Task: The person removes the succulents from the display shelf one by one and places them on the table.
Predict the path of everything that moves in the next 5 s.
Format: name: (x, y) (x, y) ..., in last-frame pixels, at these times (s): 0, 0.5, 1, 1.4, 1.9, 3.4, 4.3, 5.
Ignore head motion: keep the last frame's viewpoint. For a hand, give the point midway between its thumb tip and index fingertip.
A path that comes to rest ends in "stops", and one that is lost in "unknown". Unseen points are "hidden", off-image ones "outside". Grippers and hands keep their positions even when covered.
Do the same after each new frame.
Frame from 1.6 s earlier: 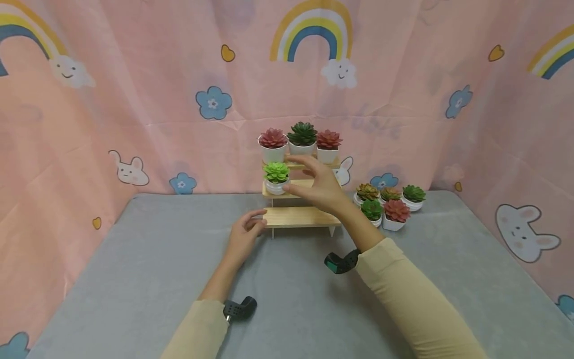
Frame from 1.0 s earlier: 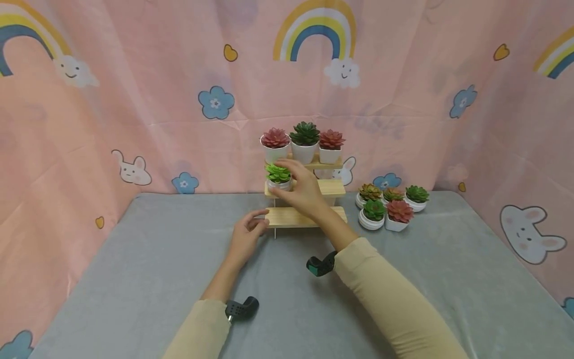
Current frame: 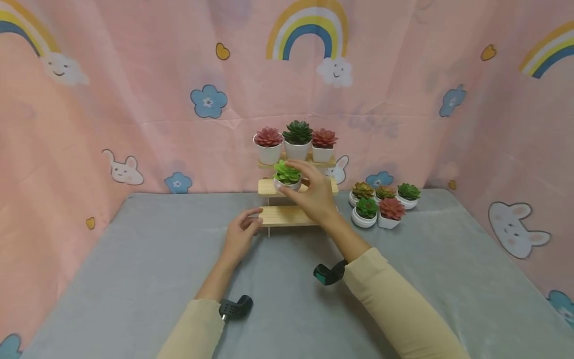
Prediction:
light green succulent in round white pot: (287, 177) (320, 176) (375, 178) (407, 179) (433, 182) (420, 214) stops
right hand: (291, 175) (324, 176) (378, 178) (410, 177) (435, 179) (420, 209) (423, 193) (368, 147)

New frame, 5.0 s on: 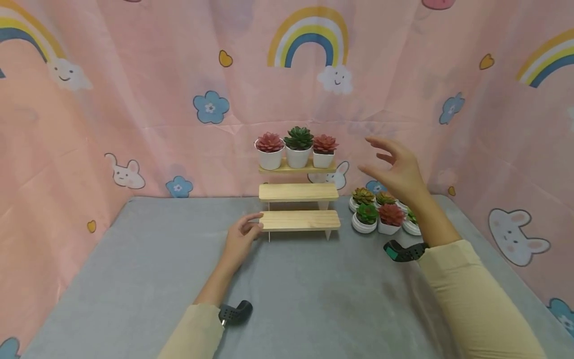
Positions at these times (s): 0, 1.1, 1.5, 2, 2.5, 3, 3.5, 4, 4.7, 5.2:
red succulent in square white pot: (324, 151) (323, 151) (328, 155) (345, 165) (369, 191) (374, 215) (370, 227) (370, 233) stops
right hand: (368, 152) (324, 147) (328, 150) (347, 163) (373, 190) (379, 213) (375, 227) (376, 231) (375, 235) (373, 235)

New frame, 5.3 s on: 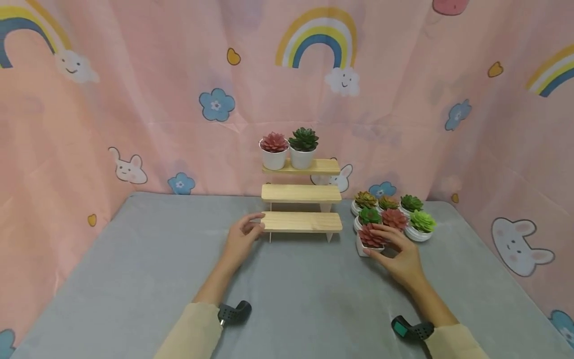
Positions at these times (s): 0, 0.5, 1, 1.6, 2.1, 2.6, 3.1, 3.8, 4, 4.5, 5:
dark green succulent in tall white pot: (302, 148) (302, 148) (302, 148) (302, 148) (303, 149) (309, 150) (335, 155) (387, 177) (401, 190) (413, 220) (415, 226)
right hand: (375, 240) (381, 213) (341, 156) (308, 141) (303, 142) (312, 142) (338, 148) (391, 171) (407, 185) (417, 214) (420, 220)

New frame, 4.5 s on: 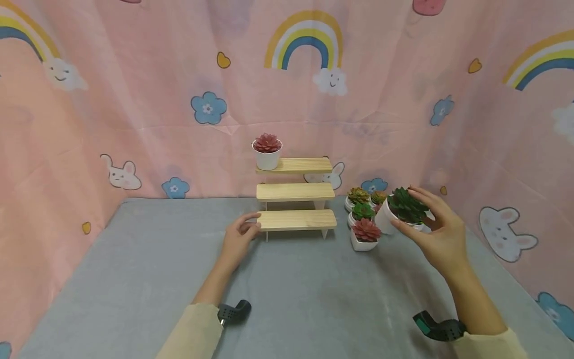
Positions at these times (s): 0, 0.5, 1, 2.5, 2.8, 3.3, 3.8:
dark green succulent in tall white pot: (402, 211) (405, 217) (398, 228) (396, 233) stops
right hand: (407, 206) (409, 212) (400, 222) (397, 225) (394, 212) (365, 165) (313, 141)

